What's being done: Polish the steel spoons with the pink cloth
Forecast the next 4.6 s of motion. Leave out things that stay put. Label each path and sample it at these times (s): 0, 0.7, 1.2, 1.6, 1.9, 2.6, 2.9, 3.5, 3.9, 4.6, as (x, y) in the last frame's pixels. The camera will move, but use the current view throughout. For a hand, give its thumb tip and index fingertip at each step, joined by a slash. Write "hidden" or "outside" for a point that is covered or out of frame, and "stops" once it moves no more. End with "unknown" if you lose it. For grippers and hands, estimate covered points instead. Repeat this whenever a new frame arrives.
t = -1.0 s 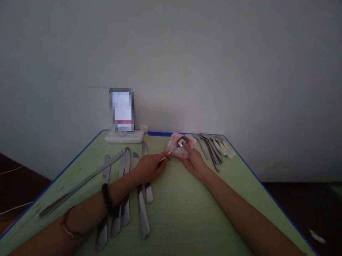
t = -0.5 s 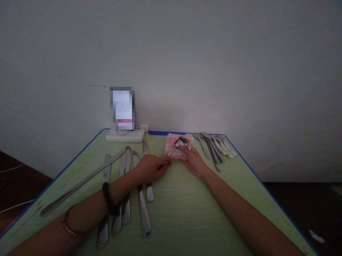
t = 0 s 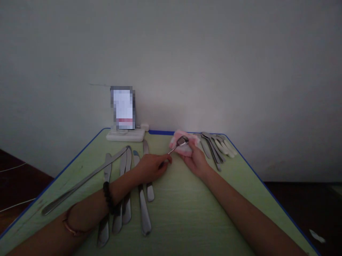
steel spoon: (173, 150) (172, 153) (175, 149) (175, 147) (174, 148) (176, 156) (176, 159) (175, 158) (173, 153) (175, 157)
left hand: (166, 163)/(170, 162) (166, 163)/(170, 163) (165, 162)/(169, 163) (166, 162)/(171, 155) (166, 159)/(171, 147) (175, 172)/(181, 159) (176, 183)/(181, 167) (176, 177)/(178, 169) (174, 174)/(181, 155) (174, 172)/(180, 166)
right hand: (187, 138)/(185, 138) (182, 142)/(181, 139) (181, 144)/(181, 138) (190, 138)/(187, 135) (186, 141)/(183, 137) (188, 138)/(184, 138) (187, 137)/(182, 138) (187, 137)/(181, 139) (186, 138)/(179, 138) (183, 140)/(179, 139)

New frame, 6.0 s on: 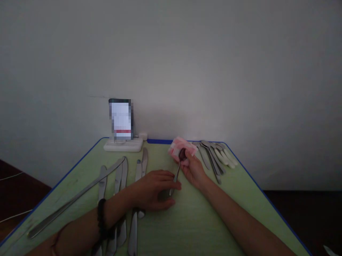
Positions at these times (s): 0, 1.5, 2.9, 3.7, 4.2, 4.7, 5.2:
steel spoon: (177, 171) (174, 165) (168, 168) (167, 170) (167, 170) (169, 168) (170, 156)
pink and white cloth: (182, 149) (174, 153) (173, 154) (174, 153) (173, 154) (176, 152) (178, 152)
left hand: (173, 200)/(181, 190) (175, 194)/(179, 180) (176, 200)/(176, 191) (172, 208)/(162, 205) (174, 202)/(161, 203) (174, 193)/(167, 194) (163, 171)/(171, 169)
right hand: (184, 149)/(184, 149) (183, 149)/(176, 148) (184, 147)/(173, 145) (182, 148)/(175, 144) (176, 156)/(174, 152) (180, 151)/(178, 149) (181, 151)/(180, 148)

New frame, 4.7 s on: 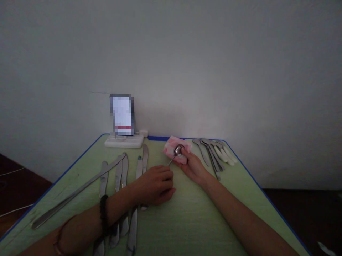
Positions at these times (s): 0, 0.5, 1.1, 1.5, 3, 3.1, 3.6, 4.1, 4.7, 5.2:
steel spoon: (169, 164) (171, 153) (174, 164) (173, 163) (174, 159) (175, 159) (175, 166) (171, 166) (166, 172) (169, 170)
pink and white cloth: (177, 149) (179, 148) (182, 147) (180, 148) (181, 149) (181, 148) (179, 148) (175, 151) (171, 156) (173, 154)
left hand: (174, 189)/(168, 189) (164, 167)/(172, 166) (172, 177)/(174, 176) (169, 177)/(170, 173) (167, 168)/(171, 159) (166, 170)/(172, 161) (173, 185)/(180, 175) (174, 191)/(169, 180) (174, 192)/(165, 184) (173, 197)/(164, 193)
right hand: (181, 148)/(179, 146) (182, 148)/(181, 145) (185, 147)/(184, 145) (193, 142)/(184, 141) (190, 144)/(183, 141) (191, 144)/(185, 142) (183, 146)/(181, 145) (178, 150)/(175, 148) (171, 156)/(169, 153) (174, 153)/(171, 149)

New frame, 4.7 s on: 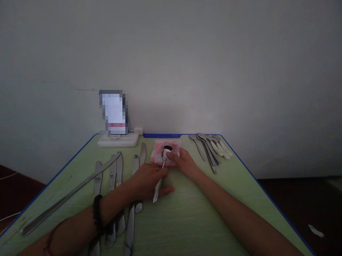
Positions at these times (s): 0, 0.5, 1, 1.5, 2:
steel spoon: (162, 169) (164, 167) (162, 160) (163, 165) (167, 167)
pink and white cloth: (166, 152) (168, 151) (166, 152) (174, 143) (170, 149)
left hand: (171, 188)/(161, 181) (169, 194)/(161, 190) (167, 181)/(159, 183) (167, 188)/(158, 190) (163, 189)/(149, 191)
right hand: (167, 153)/(164, 149) (170, 150)/(166, 146) (172, 153)/(168, 151) (178, 146)/(177, 143) (182, 140)/(172, 143)

